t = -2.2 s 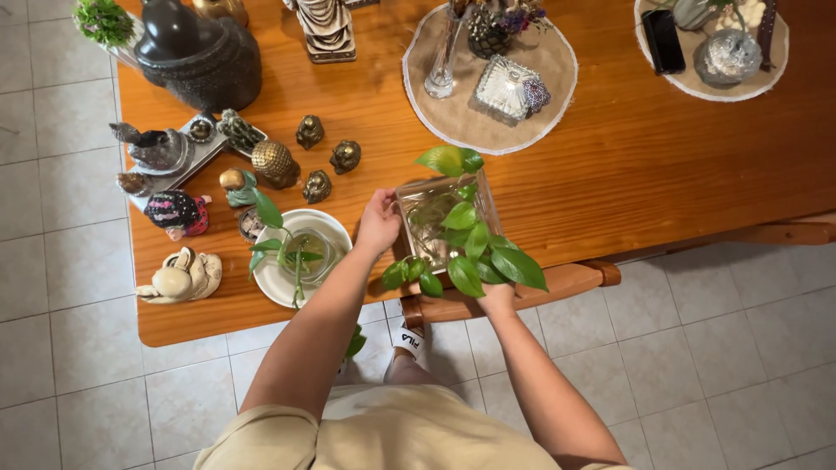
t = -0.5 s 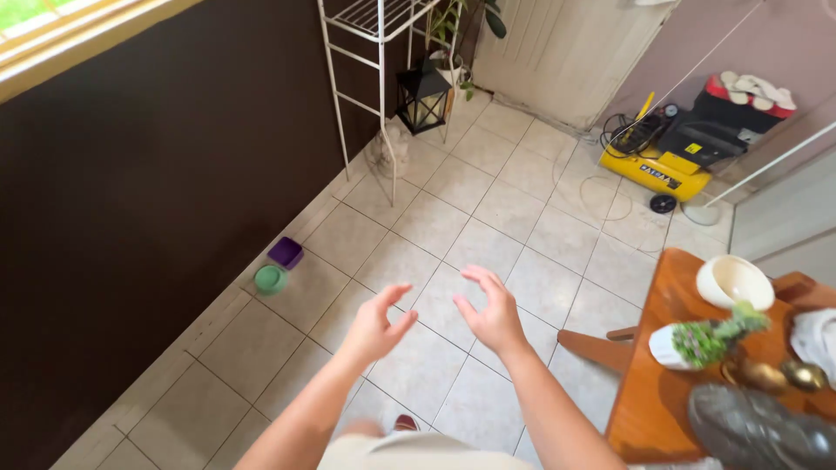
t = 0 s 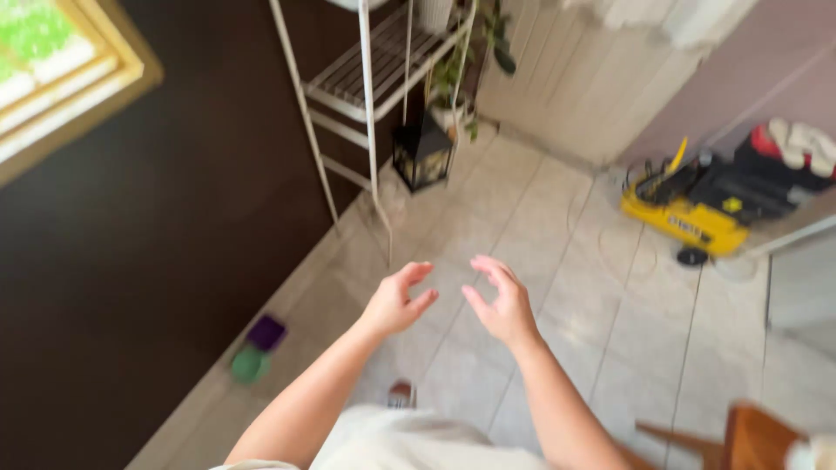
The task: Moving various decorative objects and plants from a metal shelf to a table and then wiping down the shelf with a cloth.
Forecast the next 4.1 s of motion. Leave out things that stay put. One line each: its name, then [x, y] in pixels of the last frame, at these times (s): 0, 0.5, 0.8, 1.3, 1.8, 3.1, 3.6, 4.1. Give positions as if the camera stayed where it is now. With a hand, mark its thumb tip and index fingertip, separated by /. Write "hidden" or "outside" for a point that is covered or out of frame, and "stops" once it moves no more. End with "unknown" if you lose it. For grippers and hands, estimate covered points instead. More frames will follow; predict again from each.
pothos jar in white lattice pot: [435, 14] [435, 14] [435, 14] outside outside [466, 22] [469, 38] [479, 73]
left hand: [436, 294]/[430, 266] [483, 127]/[473, 113] [469, 71]/[457, 63] outside outside [482, 21]/[444, 11] [491, 43]/[452, 32] [513, 68]/[479, 60]
right hand: [466, 288]/[474, 261] [525, 135]/[532, 115] [540, 59]/[541, 46] outside [444, 13]/outside [482, 23]/[457, 2] [491, 44]/[464, 19] [506, 71]/[461, 53]

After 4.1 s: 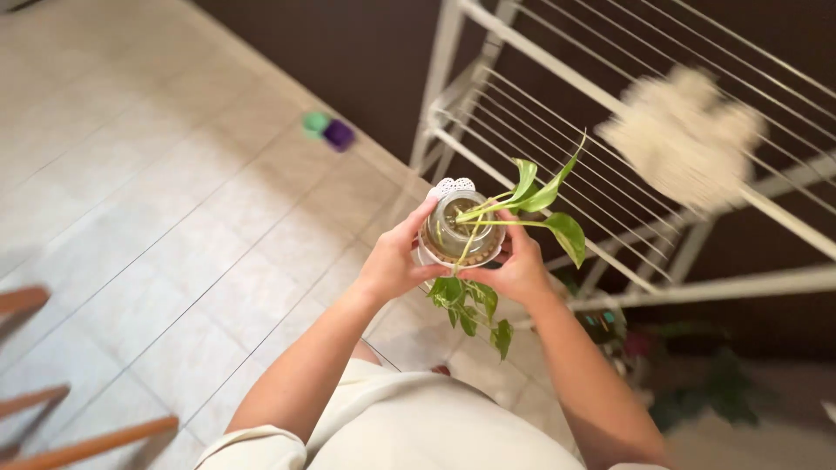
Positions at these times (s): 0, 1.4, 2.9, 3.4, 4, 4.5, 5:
pothos jar in white lattice pot: [461, 231] outside outside outside outside outside outside
left hand: [449, 272]/[435, 194] outside outside outside outside outside outside
right hand: [462, 274]/[492, 203] outside outside outside outside outside outside

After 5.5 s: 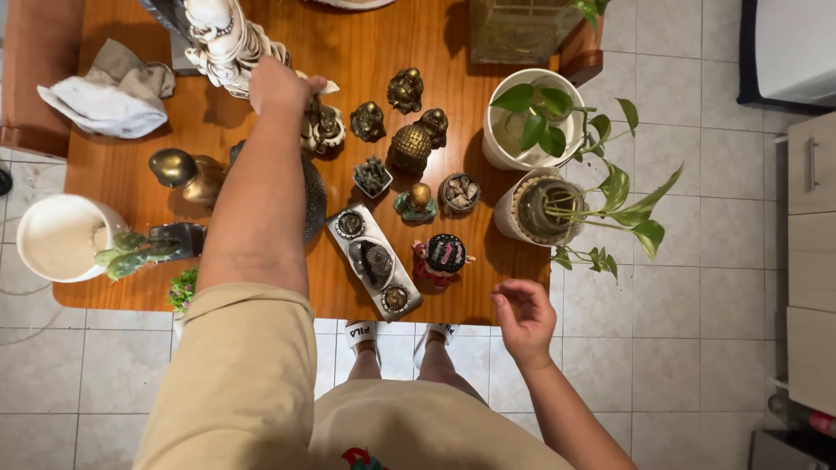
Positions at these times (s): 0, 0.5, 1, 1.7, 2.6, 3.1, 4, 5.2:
cream Buddha figurine: [317, 119] [326, 120] [240, 178] hidden hidden hidden hidden hidden
left hand: [323, 84]/[287, 83] [328, 106]/[287, 74] [200, 426]/[146, 420] outside outside outside unknown
right hand: [499, 298]/[509, 287] [481, 292]/[487, 280] [267, 362]/[257, 351] outside outside unknown

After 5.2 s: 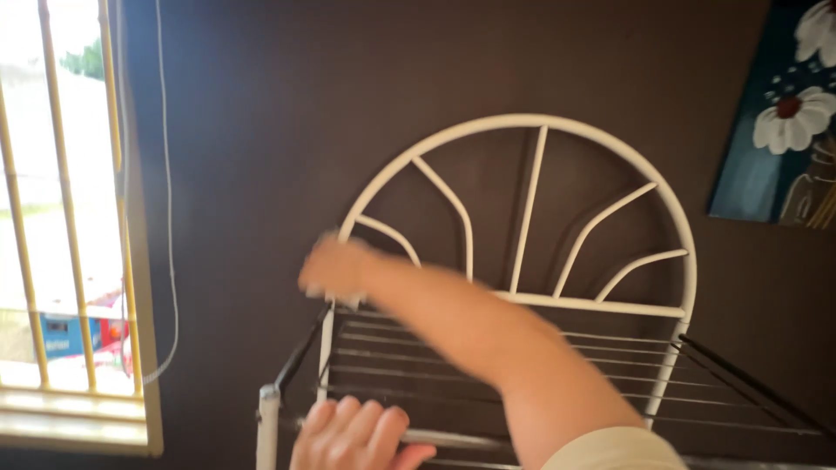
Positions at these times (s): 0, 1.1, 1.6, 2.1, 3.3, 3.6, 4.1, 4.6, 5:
off-white knitted cloth: [340, 295] [673, 317] [551, 277] [576, 294] [419, 191] [450, 282] [394, 265] [380, 287] [426, 293]
left hand: [425, 442]/[385, 429] [409, 433]/[379, 410] [418, 431]/[389, 400] [480, 446]/[453, 397] [480, 443]/[431, 439] [483, 447]/[433, 443] [484, 447]/[433, 443] [488, 442]/[436, 435] [486, 449]/[431, 440]
right hand: [322, 286]/[314, 286] [645, 323]/[673, 318] [556, 281]/[541, 267] [585, 291]/[560, 264] [428, 188]/[421, 159] [466, 277]/[456, 254] [409, 249]/[394, 229] [392, 291]/[375, 270] [436, 299]/[420, 278]

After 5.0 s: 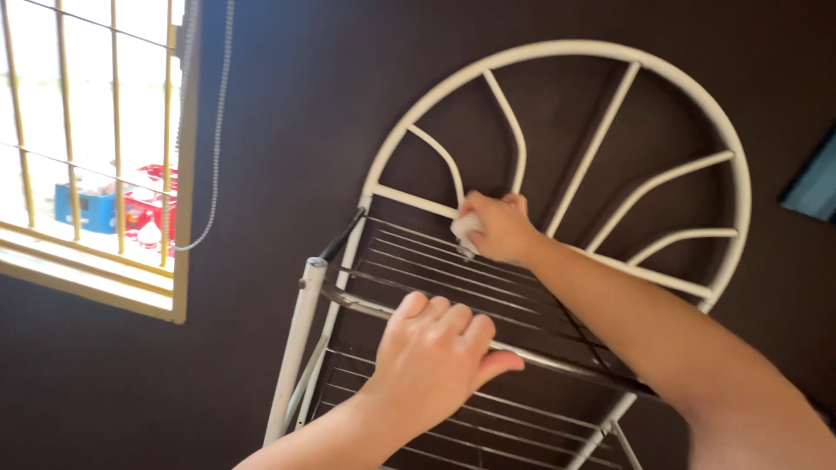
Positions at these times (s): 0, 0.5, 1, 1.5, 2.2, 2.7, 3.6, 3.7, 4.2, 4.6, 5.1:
off-white knitted cloth: [466, 231] [526, 245] [565, 259] [589, 265] [648, 287] [703, 305] [732, 383] [563, 335] [336, 294] outside outside
left hand: [520, 364]/[469, 348] [516, 363]/[465, 349] [514, 359]/[464, 347] [507, 361]/[464, 340] [507, 360]/[461, 342] [496, 359]/[454, 339] [499, 350]/[457, 326] [499, 352]/[475, 308] [268, 344]/[238, 271] outside/[308, 421] [362, 451]/[351, 454]
right hand: [475, 238]/[463, 215] [538, 257]/[522, 237] [583, 266]/[567, 256] [605, 281]/[592, 269] [664, 293]/[652, 279] [724, 307]/[715, 276] [744, 406]/[735, 370] [585, 371]/[572, 332] [340, 302]/[344, 262] [402, 466]/[378, 411] outside

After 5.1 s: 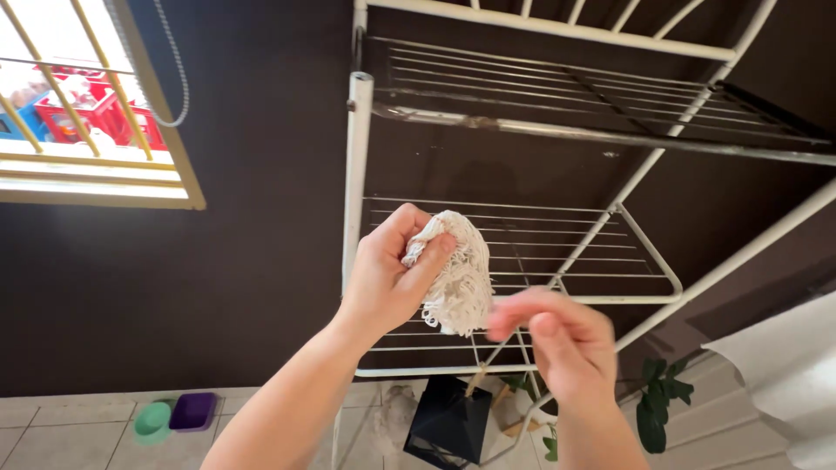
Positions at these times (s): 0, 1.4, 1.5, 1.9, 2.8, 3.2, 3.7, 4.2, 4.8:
off-white knitted cloth: [452, 272] [365, 50] [398, 39] [706, 110] [590, 94] [477, 79] [348, 52] [432, 183] [347, 227]
left hand: [451, 240]/[440, 246] [503, 123]/[496, 104] [504, 123]/[497, 104] [502, 126]/[495, 109] [505, 131]/[477, 105] [454, 137]/[376, 90] [355, 154]/[337, 144] [356, 179]/[347, 171] [350, 259]/[342, 249]
right hand: [551, 314]/[515, 299] [375, 46]/[377, 52] [411, 59]/[388, 58] [713, 127]/[705, 117] [766, 157]/[736, 143] [514, 83]/[474, 38] [360, 50]/[324, 45] [479, 173]/[413, 158] [363, 233]/[336, 229]

